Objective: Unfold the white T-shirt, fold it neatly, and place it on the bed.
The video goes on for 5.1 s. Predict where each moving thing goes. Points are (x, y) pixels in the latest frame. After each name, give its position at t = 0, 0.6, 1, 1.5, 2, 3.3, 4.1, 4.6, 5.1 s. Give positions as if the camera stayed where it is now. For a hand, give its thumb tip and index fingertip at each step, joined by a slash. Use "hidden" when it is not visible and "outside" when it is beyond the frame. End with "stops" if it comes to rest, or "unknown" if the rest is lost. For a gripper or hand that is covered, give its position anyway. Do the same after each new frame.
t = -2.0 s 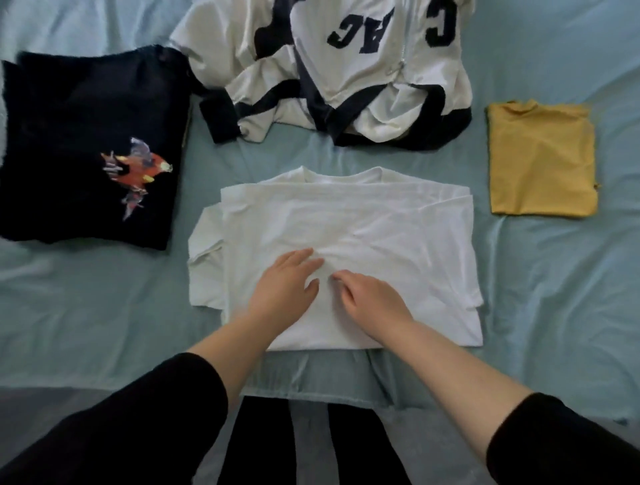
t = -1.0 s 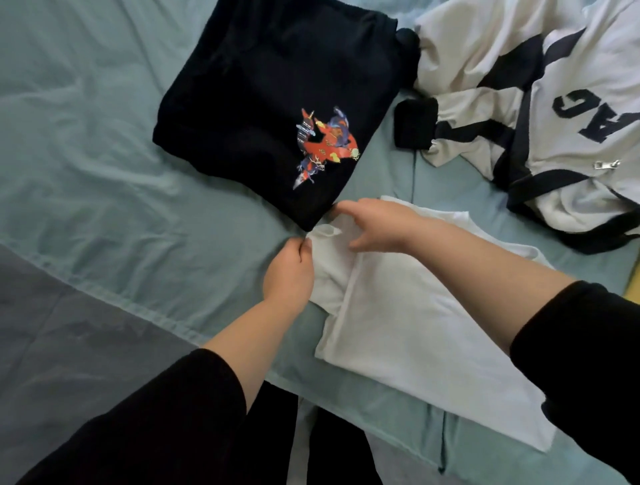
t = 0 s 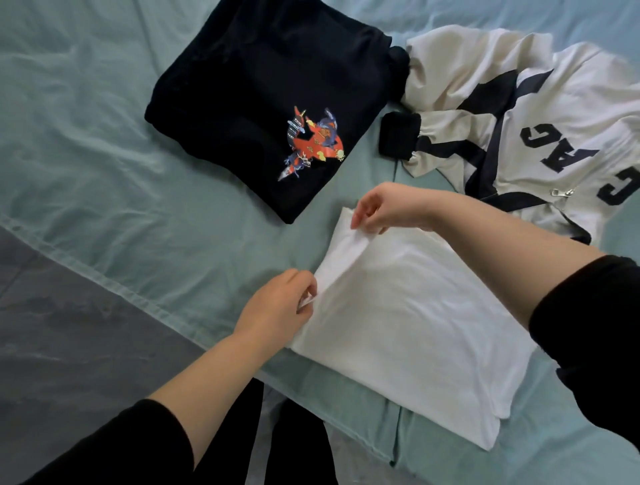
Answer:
white T-shirt: (415, 315) (421, 321) (418, 314) (452, 315) (474, 344) (481, 350) (484, 357) (612, 401) (633, 343)
left hand: (308, 303)/(311, 294) (332, 281)/(322, 270) (339, 312)/(310, 285) (350, 323)/(344, 325) (483, 394)/(492, 348) (486, 307)/(497, 274) (458, 313)/(437, 313) (581, 329)/(598, 336) (595, 330)/(605, 290)
right hand: (363, 229)/(353, 230) (351, 240)/(347, 261) (388, 219)/(381, 228) (370, 247)/(371, 252) (509, 327)/(500, 315) (515, 333)/(526, 309) (517, 365)/(512, 375) (632, 393)/(628, 409) (628, 362)/outside

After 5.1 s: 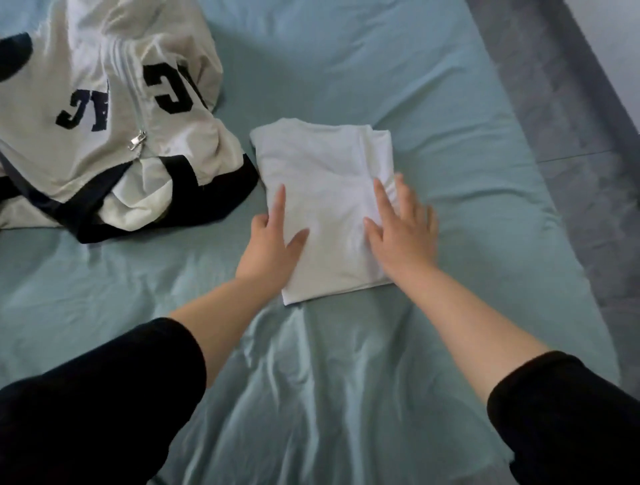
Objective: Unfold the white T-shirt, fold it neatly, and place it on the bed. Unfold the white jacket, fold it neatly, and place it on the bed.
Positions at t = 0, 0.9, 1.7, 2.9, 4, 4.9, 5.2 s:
white T-shirt: (330, 210) (342, 202) stops
white jacket with black trim: (105, 120) (114, 128) outside outside (180, 367) (194, 253) (169, 254)
left hand: (305, 226)/(274, 184) (120, 309)/(82, 260) outside outside outside (1, 292)/outside outside
right hand: (367, 221)/(380, 183) (180, 225)/(171, 215) outside unknown

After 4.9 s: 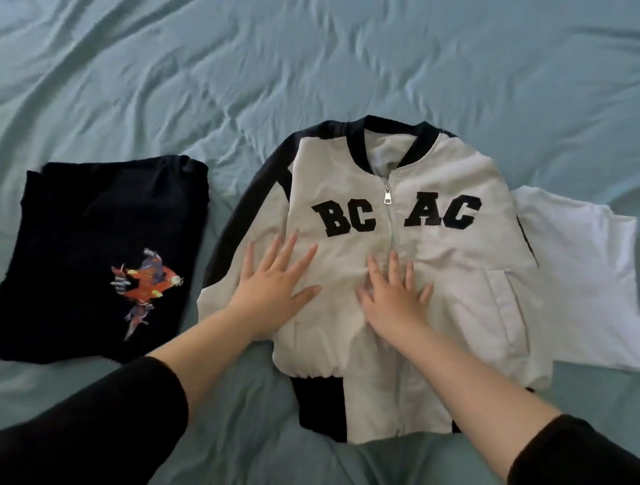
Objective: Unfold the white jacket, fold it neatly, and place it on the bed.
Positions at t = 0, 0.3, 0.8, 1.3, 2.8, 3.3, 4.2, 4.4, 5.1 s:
white jacket with black trim: (395, 275) (386, 276) (341, 293) (307, 301) (184, 308) (354, 306) (380, 291) (377, 290) (371, 279)
left hand: (318, 283)/(313, 239) (246, 327)/(225, 299) (133, 241)/(158, 260) outside outside (216, 286)/(149, 236) (266, 225)/(263, 209) (257, 208)/(273, 181) (297, 248)/(268, 209)
right hand: (358, 284)/(369, 252) (257, 349)/(258, 308) (202, 306)/(190, 266) (55, 303)/(114, 247) outside (289, 250)/(294, 235) (434, 233)/(439, 238) (439, 214)/(447, 215) (377, 230)/(388, 203)

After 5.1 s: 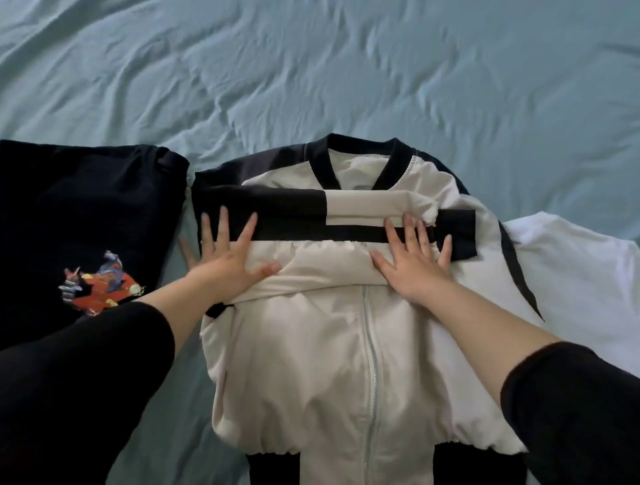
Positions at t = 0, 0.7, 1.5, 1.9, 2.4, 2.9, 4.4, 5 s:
white jacket with black trim: (362, 305) (364, 311) (372, 320) (375, 328) (456, 380) (441, 361) (620, 347) (421, 329)
left hand: (281, 263)/(252, 215) (331, 318)/(306, 256) (437, 402)/(459, 385) (431, 400)/(450, 376) outside outside outside (484, 228)/(485, 228)
right hand: (373, 250)/(389, 220) (358, 297)/(370, 256) (507, 447)/(502, 428) (481, 377)/(485, 372) outside outside outside (622, 290)/(552, 292)

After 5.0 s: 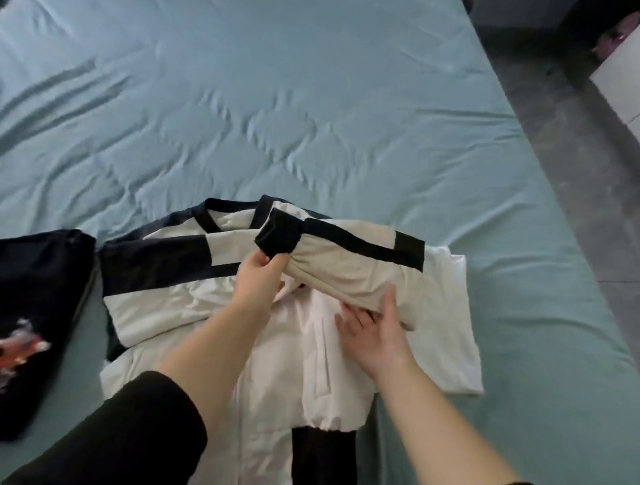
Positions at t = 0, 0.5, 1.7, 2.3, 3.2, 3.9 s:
white jacket with black trim: (250, 335) (239, 338) (240, 329) (231, 330) (238, 377) (232, 392)
left hand: (286, 256)/(288, 256) (137, 301)/(134, 297) (134, 459)/(141, 433) (110, 474)/outside outside outside
right hand: (385, 283)/(355, 293) (297, 289)/(298, 284) outside (323, 443)/(345, 427) outside outside

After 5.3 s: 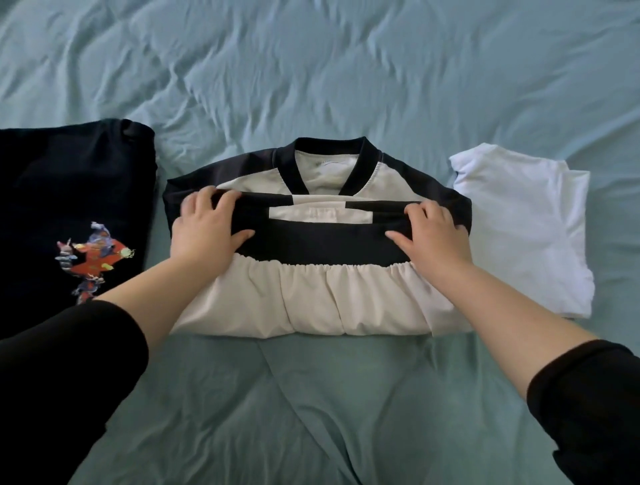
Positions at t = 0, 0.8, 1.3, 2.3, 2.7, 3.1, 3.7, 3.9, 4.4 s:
white jacket with black trim: (320, 250) (322, 230) (322, 218) (319, 209) (325, 214) (323, 216) (375, 268) (386, 291) (378, 289)
left hand: (251, 230)/(234, 195) (204, 175)/(197, 164) (312, 191)/(313, 150) (276, 187)/(262, 151) (288, 262)/(288, 210) (361, 285)/(350, 213) (409, 330)/(420, 295) (441, 324)/(413, 276) (374, 232)/(376, 232)
right hand: (391, 230)/(410, 217) (448, 190)/(453, 185) (348, 198)/(353, 171) (361, 192)/(384, 157) (361, 251)/(363, 205) (409, 300)/(395, 309) (485, 288)/(475, 282) (495, 320)/(481, 312) (435, 332)/(439, 310)

